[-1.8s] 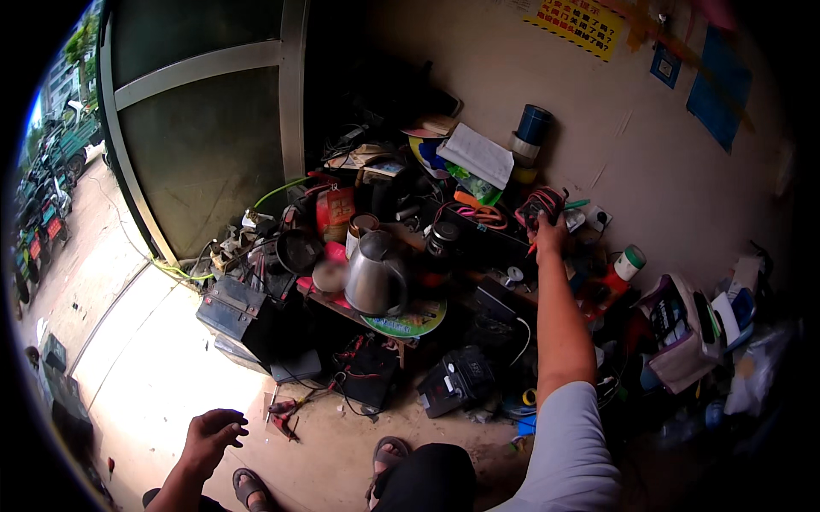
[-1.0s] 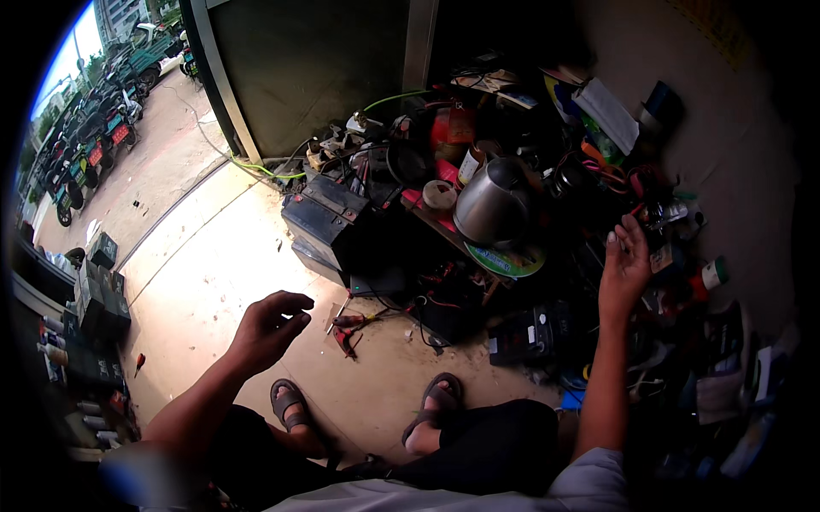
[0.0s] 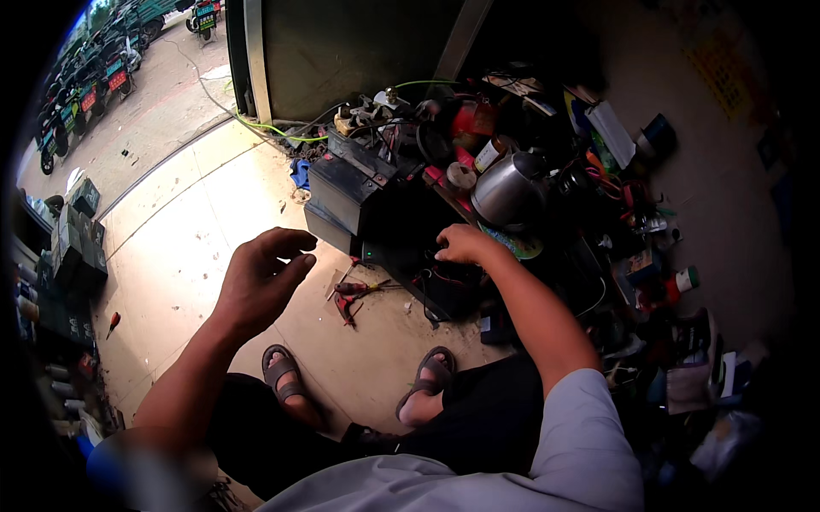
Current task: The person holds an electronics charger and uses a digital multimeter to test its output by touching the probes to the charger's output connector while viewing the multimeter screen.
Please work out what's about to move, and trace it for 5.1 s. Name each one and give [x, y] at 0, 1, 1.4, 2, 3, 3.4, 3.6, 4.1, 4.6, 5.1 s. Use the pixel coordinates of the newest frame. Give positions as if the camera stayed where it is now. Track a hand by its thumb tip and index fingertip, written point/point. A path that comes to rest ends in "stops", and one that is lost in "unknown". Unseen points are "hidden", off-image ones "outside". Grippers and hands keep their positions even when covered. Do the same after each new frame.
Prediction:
black charger brick with cords: [384, 252] [384, 252] [384, 252] [384, 252] [384, 252] [384, 252] [390, 252] [426, 258] [387, 125] [290, 143]
left hand: [309, 261]/[312, 244] [366, 342]/[374, 331] [456, 315]/[473, 299] [445, 322]/[456, 310] [456, 315]/[470, 294] [407, 275]/[414, 241] [387, 271]/[394, 237] [411, 275]/[433, 228] [392, 141]/[358, 90] [252, 126]/[283, 109]
right hand: [439, 257]/[442, 243] [451, 318]/[459, 309] [461, 316]/[459, 314] [456, 316]/[452, 326] [464, 328]/[458, 332] [452, 349]/[445, 349] [443, 352]/[436, 350] [444, 347]/[438, 346] [507, 310]/[500, 304] [562, 237]/[544, 234]

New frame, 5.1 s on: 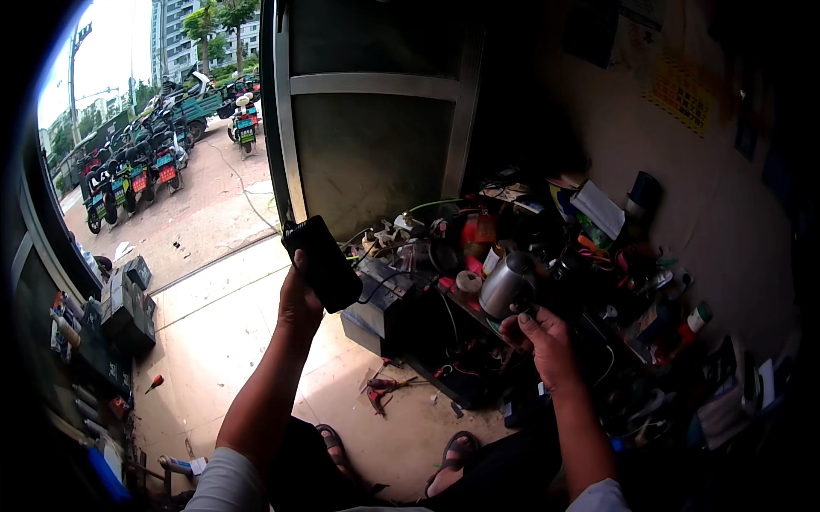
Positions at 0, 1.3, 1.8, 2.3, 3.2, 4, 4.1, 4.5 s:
black charger brick with cords: [323, 264] [281, 268] [283, 268] [282, 269] [279, 268] [299, 265] [319, 270] [380, 309]
left hand: [297, 252]/[317, 239] [256, 251]/[278, 246] [259, 252]/[278, 249] [256, 252]/[278, 250] [257, 250]/[279, 252] [265, 244]/[302, 239] [284, 246]/[327, 240] [336, 274]/[380, 273]
right hand: [523, 314]/[510, 314] [419, 279]/[419, 273] [422, 285]/[425, 286] [421, 272]/[425, 275] [389, 244]/[378, 245] [427, 358]/[414, 348] [404, 345]/[398, 331] [397, 340]/[393, 325]

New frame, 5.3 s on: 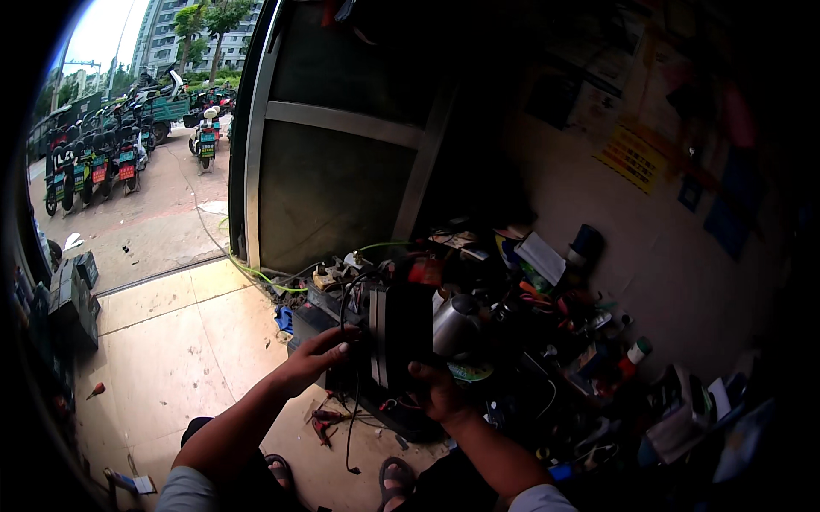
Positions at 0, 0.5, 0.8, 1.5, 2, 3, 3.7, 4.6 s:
black charger brick with cords: [400, 337] [379, 325] [345, 311] [338, 380] [336, 327] [365, 341] [367, 324] [362, 325]
left hand: [347, 348]/[358, 333] [374, 358]/[379, 346] [343, 336]/[362, 330] [310, 404]/[337, 363] [324, 354]/[316, 301] [347, 366]/[354, 340] [374, 371]/[348, 325] [341, 350]/[342, 325]
right hand: [410, 365]/[399, 341] [388, 353]/[389, 334] [362, 367]/[359, 343] [392, 371]/[396, 359] [366, 393]/[361, 380] [397, 360]/[380, 345] [401, 353]/[399, 330] [387, 355]/[385, 333]

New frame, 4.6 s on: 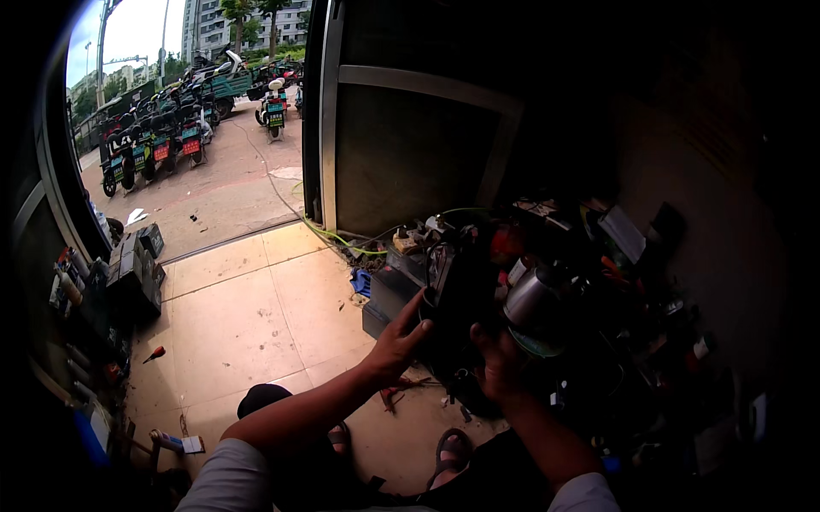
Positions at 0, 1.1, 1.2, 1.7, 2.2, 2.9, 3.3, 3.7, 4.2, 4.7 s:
black charger brick with cords: [459, 292] [450, 311] [462, 301] [609, 239] [603, 196] [596, 191] stops
left hand: [430, 318]/[432, 290] [420, 307]/[431, 298] [419, 302]/[433, 295] [437, 318]/[437, 311] [424, 321]/[418, 319] [421, 332]/[416, 329] [429, 335]/[425, 331] [423, 329]/[421, 319] [415, 319]/[416, 310] [408, 332]/[409, 321]
right hand: [479, 325]/[477, 301] [461, 335]/[471, 304] [487, 318]/[488, 298] [611, 233]/[610, 234] [596, 200]/[606, 199] [590, 200]/[606, 186] [597, 202]/[605, 186] [547, 329]/[552, 319] [553, 358]/[553, 353] [494, 379]/[496, 367]

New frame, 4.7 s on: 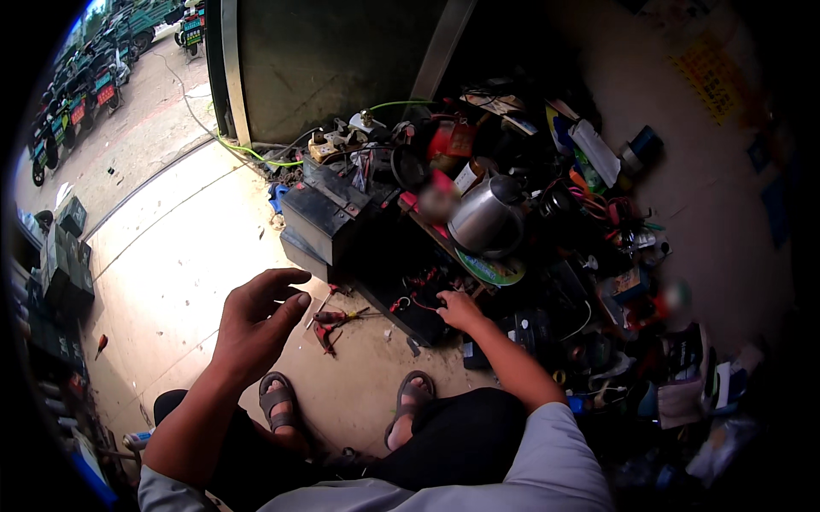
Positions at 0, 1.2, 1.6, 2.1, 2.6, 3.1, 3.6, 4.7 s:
short black adapter cable with orange tip: hidden [424, 298] [412, 305] [410, 273] [396, 309] [388, 325] [410, 316] [624, 235]
left hand: [305, 301]/[307, 281] [342, 317]/[341, 303] [396, 295]/[400, 294] [351, 262]/[370, 250] [369, 296]/[393, 287] [382, 327]/[392, 284] [388, 340]/[392, 339] [362, 331]/[367, 321]
right hand: [438, 310]/[439, 295] [435, 312]/[441, 306] [431, 319]/[422, 316] [459, 289]/[450, 266] [420, 302]/[411, 275] [397, 313]/[393, 283] [415, 308]/[416, 292] [627, 230]/[632, 228]

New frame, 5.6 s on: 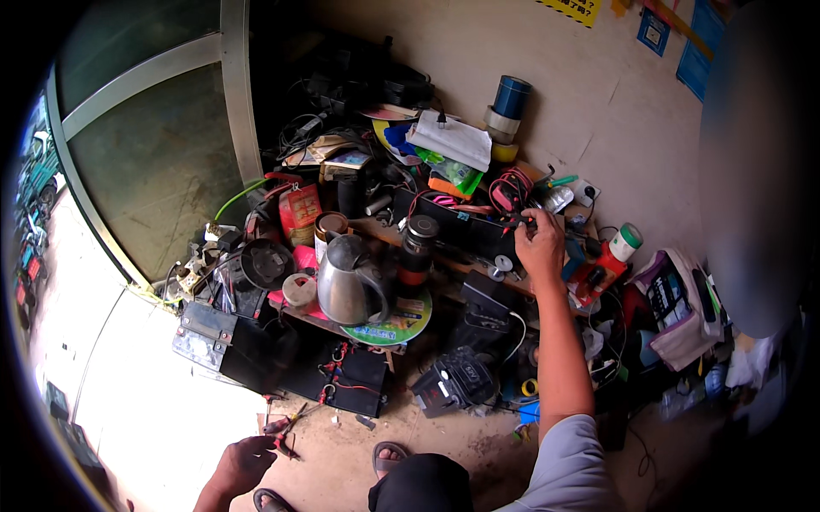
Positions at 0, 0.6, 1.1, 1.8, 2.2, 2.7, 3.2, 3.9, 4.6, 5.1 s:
short black adapter cable with orange tip: [520, 224] [501, 208] [518, 214] [515, 223] [506, 209] [499, 205] [502, 207] [503, 216] [512, 224] [512, 224]
left hand: [273, 458]/[272, 446] [275, 460]/[274, 449] [275, 462]/[274, 451] [279, 465]/[277, 451] [281, 466]/[279, 453] [285, 469]/[283, 454] [283, 471]/[280, 455] [283, 474]/[278, 457] [286, 483]/[282, 463] [280, 499]/[279, 476]
right hand: [523, 225]/[525, 215] [503, 210]/[503, 200] [514, 208]/[519, 202] [514, 219]/[512, 214] [496, 195]/[499, 191] [493, 202]/[498, 194] [492, 209]/[502, 191] [497, 212]/[501, 205] [404, 463]/[397, 465] [435, 464]/[427, 467]

